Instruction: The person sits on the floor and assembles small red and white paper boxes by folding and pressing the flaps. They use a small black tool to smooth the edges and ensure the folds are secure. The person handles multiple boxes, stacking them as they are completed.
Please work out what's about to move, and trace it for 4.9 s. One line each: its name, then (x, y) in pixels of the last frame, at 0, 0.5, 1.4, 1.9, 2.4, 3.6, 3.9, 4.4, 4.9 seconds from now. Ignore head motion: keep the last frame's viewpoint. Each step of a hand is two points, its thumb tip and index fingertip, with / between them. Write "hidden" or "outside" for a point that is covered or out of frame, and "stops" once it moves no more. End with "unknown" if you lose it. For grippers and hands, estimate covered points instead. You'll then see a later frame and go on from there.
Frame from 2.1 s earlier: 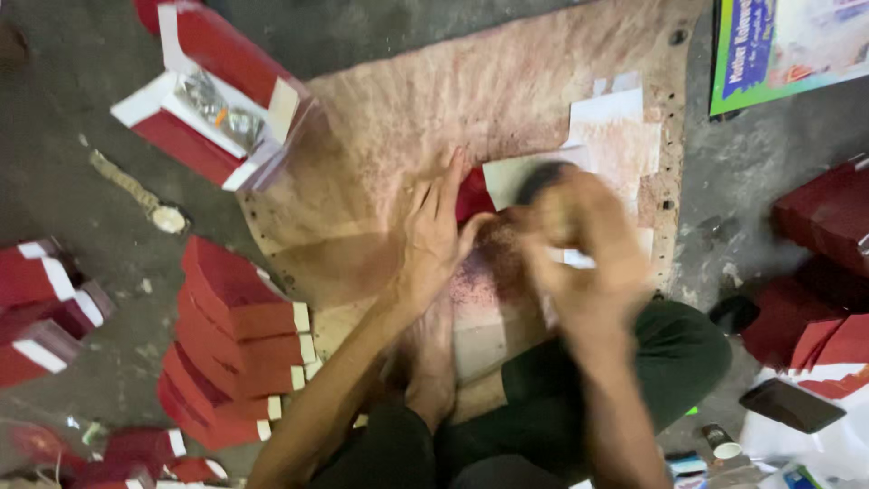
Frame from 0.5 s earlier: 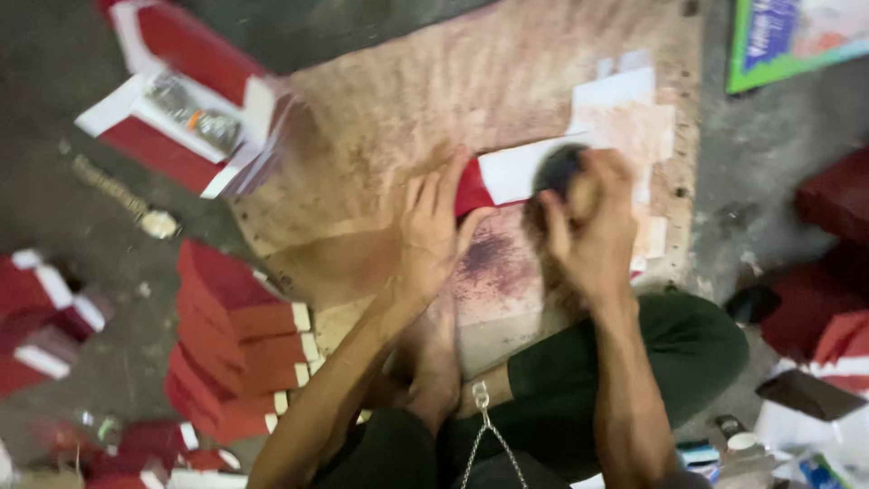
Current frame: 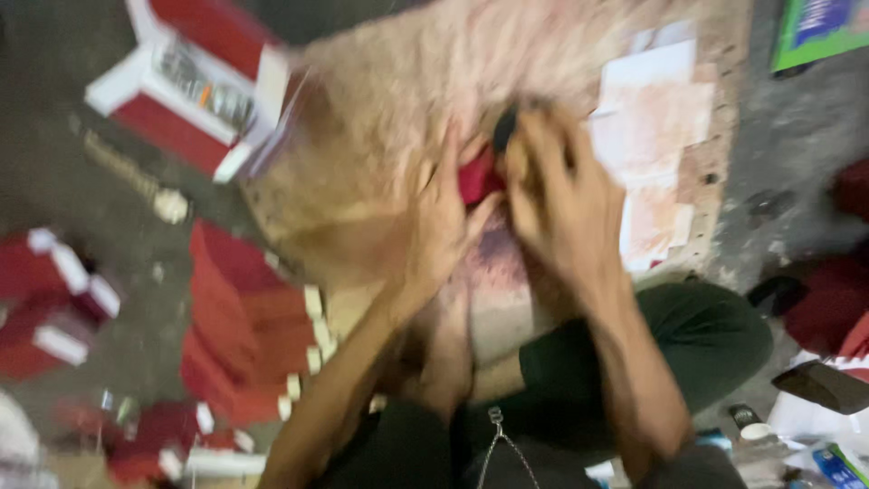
black pressing tool with wooden handle: (516, 136) outside outside outside outside outside outside hidden hidden
bunch of red and white paper box blanks: (478, 179) (522, 167) (535, 183) (574, 163) (581, 156) (507, 221) (468, 245) (472, 231) (476, 236)
left hand: (503, 205)/(458, 131) (490, 195)/(495, 164) (491, 194)/(493, 172) (549, 185)/(575, 113) (545, 160)/(552, 140) (449, 252)/(467, 203) (438, 242)/(450, 208) (447, 286)/(457, 248) (465, 287)/(462, 246)
right hand: (519, 193)/(532, 147) outside (533, 238)/(618, 142) (572, 218)/(616, 140) (628, 212)/(662, 172) (491, 234)/(505, 239) (506, 281)/(510, 281) (517, 217)/(525, 190) (509, 226)/(517, 202)

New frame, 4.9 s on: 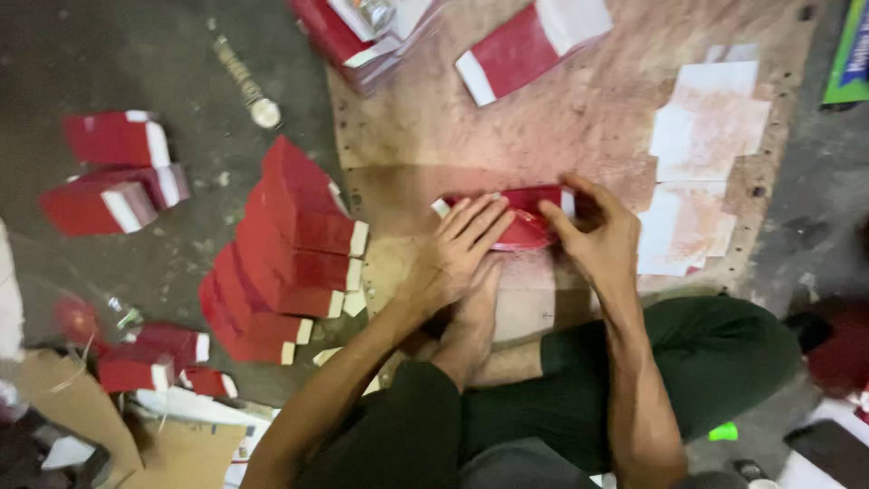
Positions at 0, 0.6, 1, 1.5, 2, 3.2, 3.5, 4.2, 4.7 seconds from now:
bunch of red and white paper box blanks: (520, 217) (547, 231) (550, 215) (552, 213) (547, 214) (543, 219) (525, 216) (535, 215) (526, 210)
left hand: (499, 264)/(509, 220) (511, 269)/(516, 227) (512, 261)/(529, 218) (517, 261)/(530, 211) (521, 259)/(525, 211) (520, 261)/(524, 213) (515, 260)/(518, 216) (515, 256)/(514, 208) (512, 260)/(510, 213)
right hand: (551, 216)/(562, 195) (571, 207)/(583, 201) (571, 196)/(591, 171) (581, 182)/(597, 167) (569, 188)/(586, 171) (570, 196)/(583, 179) (565, 190)/(580, 175) (562, 187)/(578, 168) (553, 194)/(566, 170)

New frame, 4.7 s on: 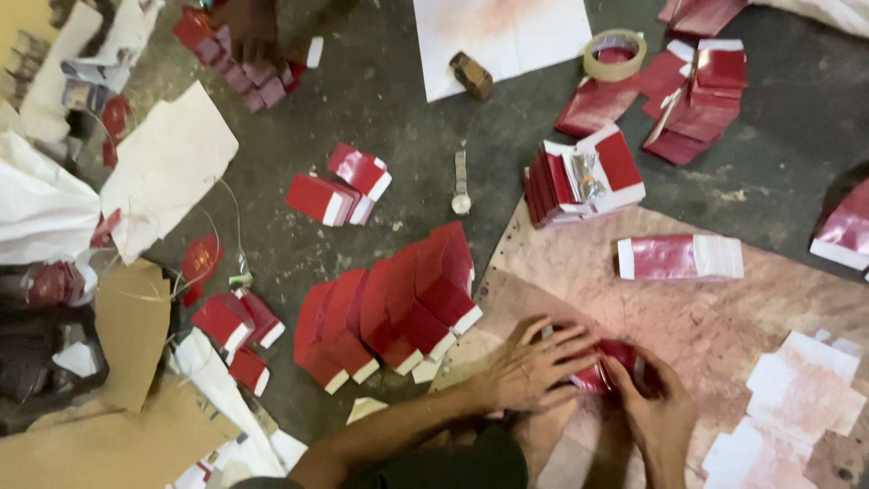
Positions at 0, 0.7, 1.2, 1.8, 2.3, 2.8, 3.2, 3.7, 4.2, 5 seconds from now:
left hand: (575, 398)/(594, 359) (577, 393)/(596, 354) (574, 387)/(594, 349) (574, 381)/(594, 342) (579, 391)/(594, 351) (574, 392)/(589, 348) (572, 389)/(587, 343) (566, 387)/(583, 342) (567, 390)/(580, 341) (559, 394)/(575, 346)
right hand: (626, 369)/(643, 358) (631, 364)/(654, 356) (627, 361)/(650, 349) (628, 347)/(646, 340) (629, 357)/(644, 351) (626, 356)/(643, 346) (626, 351)/(646, 341) (619, 351)/(640, 337) (616, 350)/(636, 339) (603, 354)/(626, 341)

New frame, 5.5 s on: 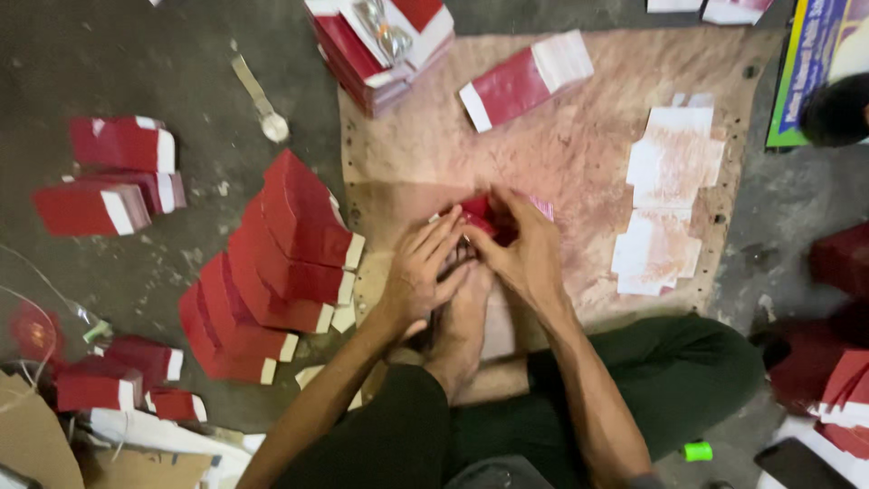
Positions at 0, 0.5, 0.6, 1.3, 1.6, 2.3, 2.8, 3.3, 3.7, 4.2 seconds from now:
bunch of red and white paper box blanks: (478, 217) (479, 216) (481, 226) (477, 220) (475, 229) (472, 224) (485, 224) (533, 233) (525, 241) (525, 241)
bunch of red and white paper box blanks: (524, 82) (524, 82) (524, 82) (524, 82) (524, 82) (524, 82) (524, 82) (524, 82) (524, 82) (537, 99)
left hand: (470, 269)/(460, 223) (468, 268)/(460, 223) (469, 269)/(459, 224) (465, 270)/(457, 228) (466, 272)/(459, 230) (454, 261)/(446, 226) (494, 288)/(496, 237) (532, 306)/(545, 256) (531, 133)/(529, 58) (508, 118)/(509, 93)
right hand: (485, 223)/(505, 193) (479, 221)/(497, 195) (483, 219)/(498, 198) (471, 230)/(487, 211) (487, 221)/(503, 196) (482, 219)/(497, 195) (511, 244)/(519, 221) (579, 247)/(599, 229) (612, 190)/(644, 159) (583, 147)/(590, 107)

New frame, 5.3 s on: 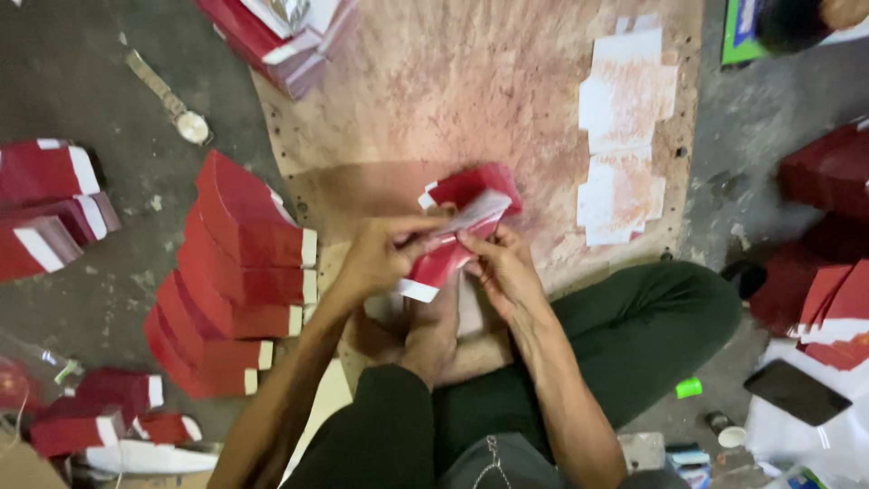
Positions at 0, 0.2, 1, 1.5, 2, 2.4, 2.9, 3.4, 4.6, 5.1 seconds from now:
bunch of red and white paper box blanks: (449, 244) (459, 198) (484, 213) (454, 207) (461, 207) (459, 213) (457, 207) (453, 181) (449, 177) (442, 195)
left hand: (434, 237)/(444, 204) (441, 197)/(459, 170) (432, 254)/(453, 217) (444, 251)/(439, 205) (438, 255)/(442, 209) (442, 247)/(441, 201) (446, 245)/(440, 196) (441, 237)/(438, 192) (438, 236)/(432, 190) (432, 240)/(427, 195)
right hand: (458, 229)/(470, 230) (464, 212)/(479, 218) (729, 229)/(728, 205) (739, 188)/(742, 164) (488, 195)/(498, 180) (496, 187)/(509, 180) (480, 185)/(493, 173) (472, 193)/(491, 164) (461, 186)/(480, 157) (468, 178)/(477, 165)

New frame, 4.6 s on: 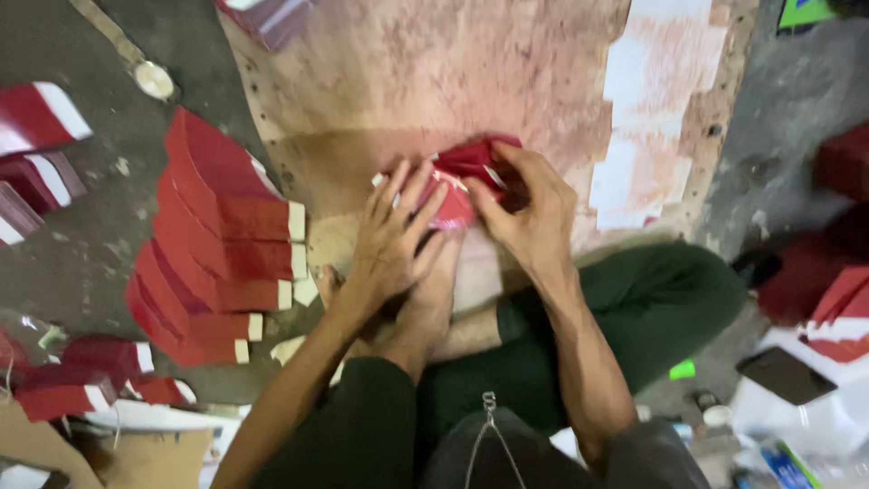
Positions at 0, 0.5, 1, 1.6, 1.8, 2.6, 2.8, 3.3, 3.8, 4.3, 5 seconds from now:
bunch of red and white paper box blanks: (463, 185) (455, 202) (467, 208) (453, 191) (449, 189) (455, 201) (448, 189) (444, 194) (443, 193) (444, 181) (424, 195)
left hand: (447, 243)/(443, 194) (440, 245)/(438, 198) (440, 249)/(440, 202) (440, 245)/(433, 196) (440, 244)/(430, 193) (441, 242)/(428, 186) (445, 239)/(428, 185) (443, 235)/(426, 181) (439, 237)/(425, 188) (443, 239)/(427, 187) (436, 241)/(410, 187)
right hand: (475, 195)/(499, 164) (485, 184)/(495, 171) (481, 192)/(487, 176) (457, 203)/(480, 171) (453, 205)/(477, 172) (478, 171)/(487, 157) (470, 179)/(482, 161) (468, 169)/(477, 143) (448, 181)/(469, 136) (454, 178)/(471, 140) (447, 179)/(452, 148)

